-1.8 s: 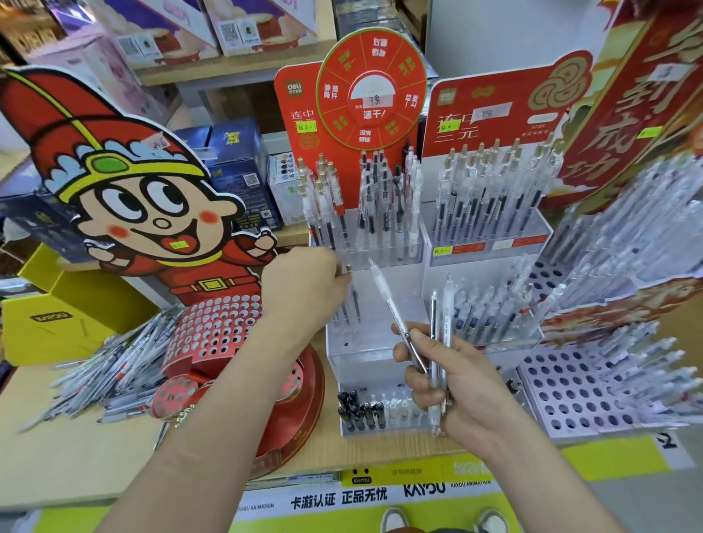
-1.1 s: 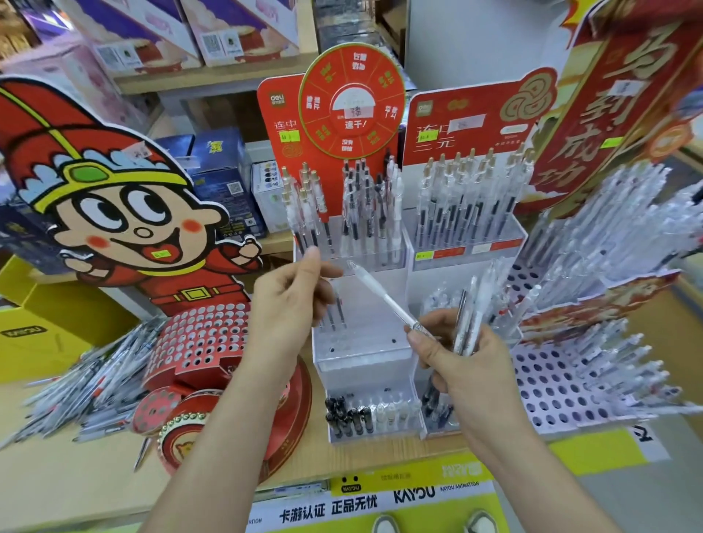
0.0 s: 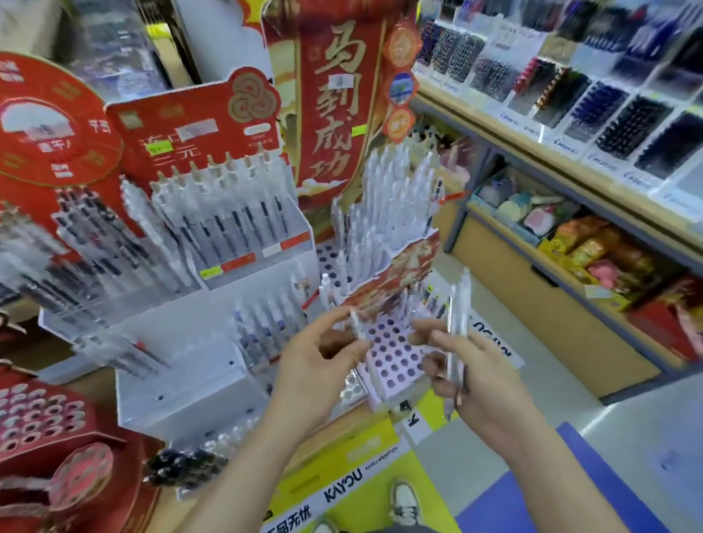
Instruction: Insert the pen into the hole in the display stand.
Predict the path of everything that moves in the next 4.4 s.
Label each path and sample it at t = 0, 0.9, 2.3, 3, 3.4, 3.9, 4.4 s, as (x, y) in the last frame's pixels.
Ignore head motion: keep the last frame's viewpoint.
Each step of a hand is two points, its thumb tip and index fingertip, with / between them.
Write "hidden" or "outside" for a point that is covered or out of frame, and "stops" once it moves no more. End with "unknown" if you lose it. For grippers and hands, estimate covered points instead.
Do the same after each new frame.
white gel pen: (367, 354) (396, 302) hidden hidden hidden hidden hidden
white gel pen: (451, 346) (498, 298) (390, 315) (395, 299) (401, 302) (402, 307) hidden
white gel pen: (464, 333) (505, 294) (478, 304) (499, 294) (497, 291) (485, 290) (453, 278)
left hand: (368, 337)/(367, 308) (395, 302)/(391, 294) (384, 285)/(369, 277) (402, 296)/(401, 293) (412, 302)/(401, 296) (400, 301)/(394, 296) (406, 303)/(402, 291)
right hand: (427, 338)/(407, 333) (483, 291)/(461, 286) (481, 302)/(454, 309) (509, 294)/(514, 275) (510, 280)/(508, 261) (500, 271)/(501, 252) (461, 269)/(458, 256)

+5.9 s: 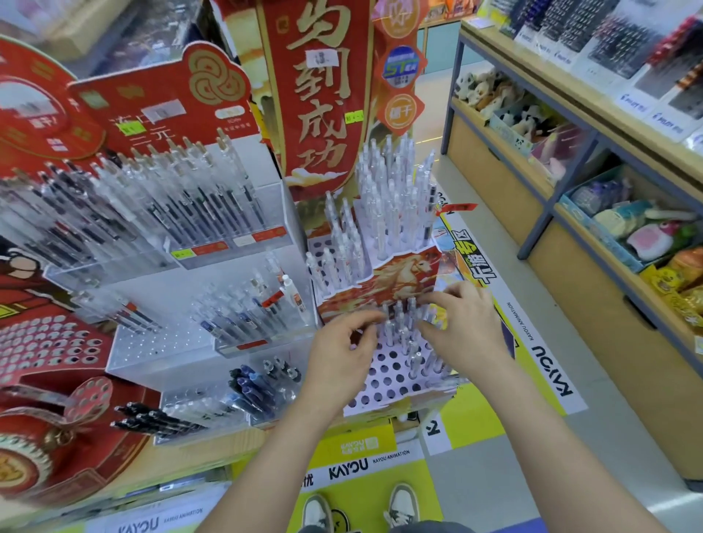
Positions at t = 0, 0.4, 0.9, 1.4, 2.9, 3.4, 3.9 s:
clear pen with red label: (134, 310) (134, 310) (122, 307) (108, 304) (104, 308) (93, 310) (81, 311)
left hand: (372, 324)/(389, 314) (197, 333)/(206, 318) (52, 313)/(48, 288) (84, 293)/(94, 279) (72, 305)/(83, 276) (73, 303)/(91, 275) (34, 302)/(42, 272)
right hand: (416, 317)/(419, 298) (349, 265)/(336, 264) (109, 307)/(120, 293) (100, 295)/(108, 284) (107, 290)/(124, 284) (110, 295)/(132, 294) (104, 285)/(107, 297)

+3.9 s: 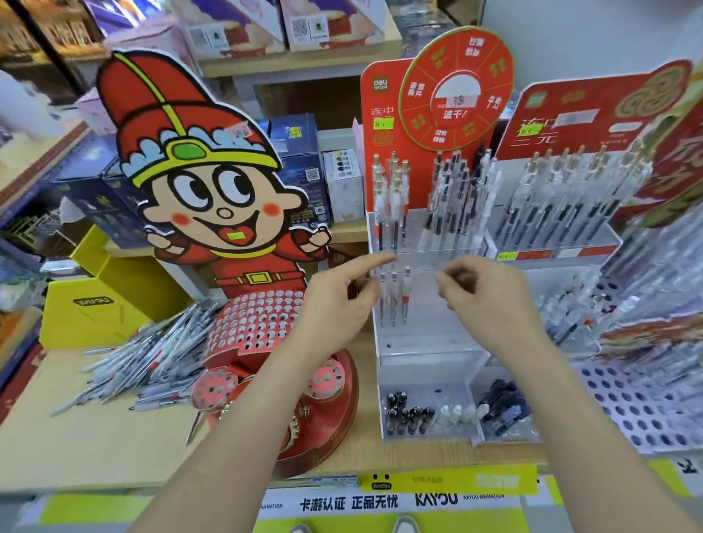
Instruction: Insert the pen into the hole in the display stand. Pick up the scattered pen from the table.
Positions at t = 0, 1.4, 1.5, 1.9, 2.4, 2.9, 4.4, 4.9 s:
bunch of pens: hidden (195, 383) (184, 390) (176, 390) (131, 351) (161, 378) (54, 380) (91, 354)
left hand: (372, 279)/(394, 251) (176, 365)/(180, 345) (167, 365)/(179, 345) (141, 326)/(148, 321) (79, 346)/(92, 343) (122, 395)/(119, 382) (37, 397)/(66, 403) (87, 280)/(95, 281)
right hand: (437, 274)/(439, 286) (182, 408)/(191, 379) (171, 405)/(182, 378) (174, 398)/(164, 383) (76, 399)/(126, 359) (151, 394)/(161, 363) (35, 377)/(36, 379) (54, 331)/(78, 339)

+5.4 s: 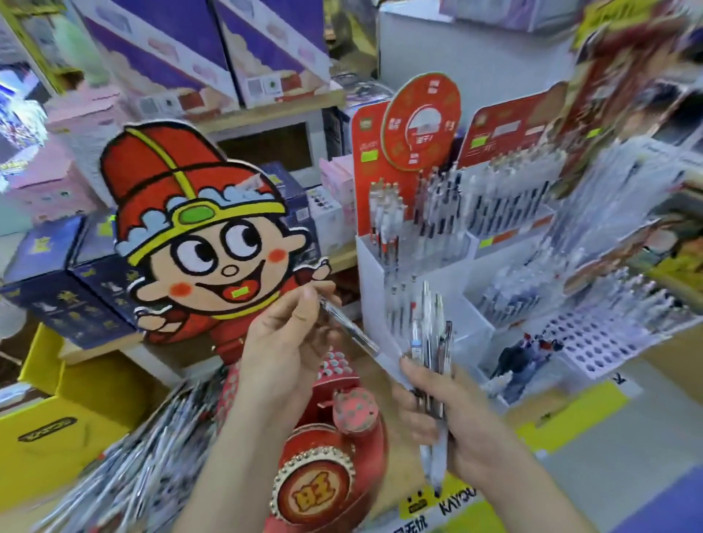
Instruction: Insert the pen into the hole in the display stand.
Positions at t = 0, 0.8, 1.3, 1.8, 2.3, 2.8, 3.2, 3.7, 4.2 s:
bunch of pens: (433, 379) (507, 336) (479, 342) (527, 361) (568, 327) (442, 341) (422, 355) (428, 364) (432, 368)
clear pen with frosted grip: (365, 342) (457, 293) (437, 316) (466, 313) (506, 292) (344, 339) (352, 378) (349, 383) (349, 397)
left hand: (316, 293)/(338, 290) (406, 266)/(410, 261) (415, 266)/(418, 258) (450, 287)/(446, 269) (461, 263)/(463, 256) (315, 311)/(318, 316) (354, 362)/(345, 358) (347, 363)/(341, 363) (341, 371)/(338, 369)
right hand: (388, 363)/(401, 379) (480, 322)/(465, 324) (458, 335)/(434, 323) (506, 348)/(492, 353) (542, 323)/(519, 323) (412, 345)/(399, 343) (392, 360)/(384, 356) (401, 370)/(383, 364) (403, 369)/(392, 360)

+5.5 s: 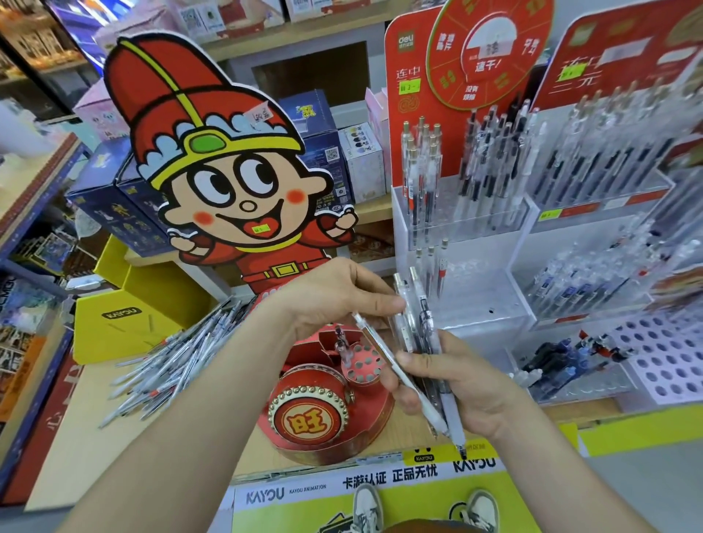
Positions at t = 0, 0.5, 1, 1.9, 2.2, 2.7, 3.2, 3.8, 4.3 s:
bunch of pens: (428, 352) (541, 344) (583, 341) (559, 321) (557, 317) (555, 319) (452, 282) (451, 298) (436, 322)
clear pen with red label: (406, 313) (427, 251) (450, 263) hidden hidden hidden hidden (455, 270) (455, 270)
clear pen with frosted grip: hidden hidden hidden hidden hidden (553, 270) (434, 259) (345, 311) (352, 338)
white gel pen: (400, 371) (506, 353) (545, 344) (521, 324) (509, 312) hidden hidden hidden (412, 311)
left hand: (406, 308)/(404, 310) (402, 217)/(411, 211) (464, 236)/(452, 238) (525, 241)/(515, 257) (494, 235)/(504, 231) (568, 274)/(552, 232) (447, 274)/(434, 251) (340, 287)/(344, 284) (351, 314)/(357, 311)
right hand: (389, 361)/(379, 357) (503, 336)/(473, 325) (543, 329)/(523, 317) (517, 300)/(507, 296) (522, 297)/(496, 280) (503, 300)/(514, 315) (419, 281)/(431, 303) (427, 296)/(430, 320) (412, 327)/(400, 319)

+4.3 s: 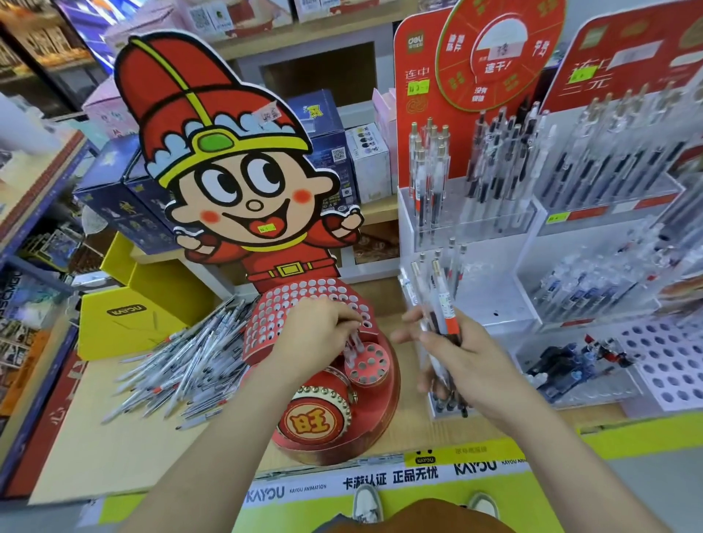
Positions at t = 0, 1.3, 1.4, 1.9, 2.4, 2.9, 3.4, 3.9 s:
bunch of pens: (442, 324) (517, 318) (538, 315) (592, 327) outside outside outside outside
white gel pen: (417, 313) (433, 282) (429, 260) (506, 259) outside outside outside hidden
clear pen with red label: hidden (491, 299) (518, 292) (562, 300) outside outside outside outside
left hand: (355, 315)/(361, 312) (406, 243)/(409, 238) (404, 231)/(407, 220) (478, 227)/(494, 202) outside outside outside outside
right hand: (417, 329)/(405, 320) (480, 312)/(467, 326) (508, 311)/(487, 310) (559, 318)/(535, 295) outside outside outside outside

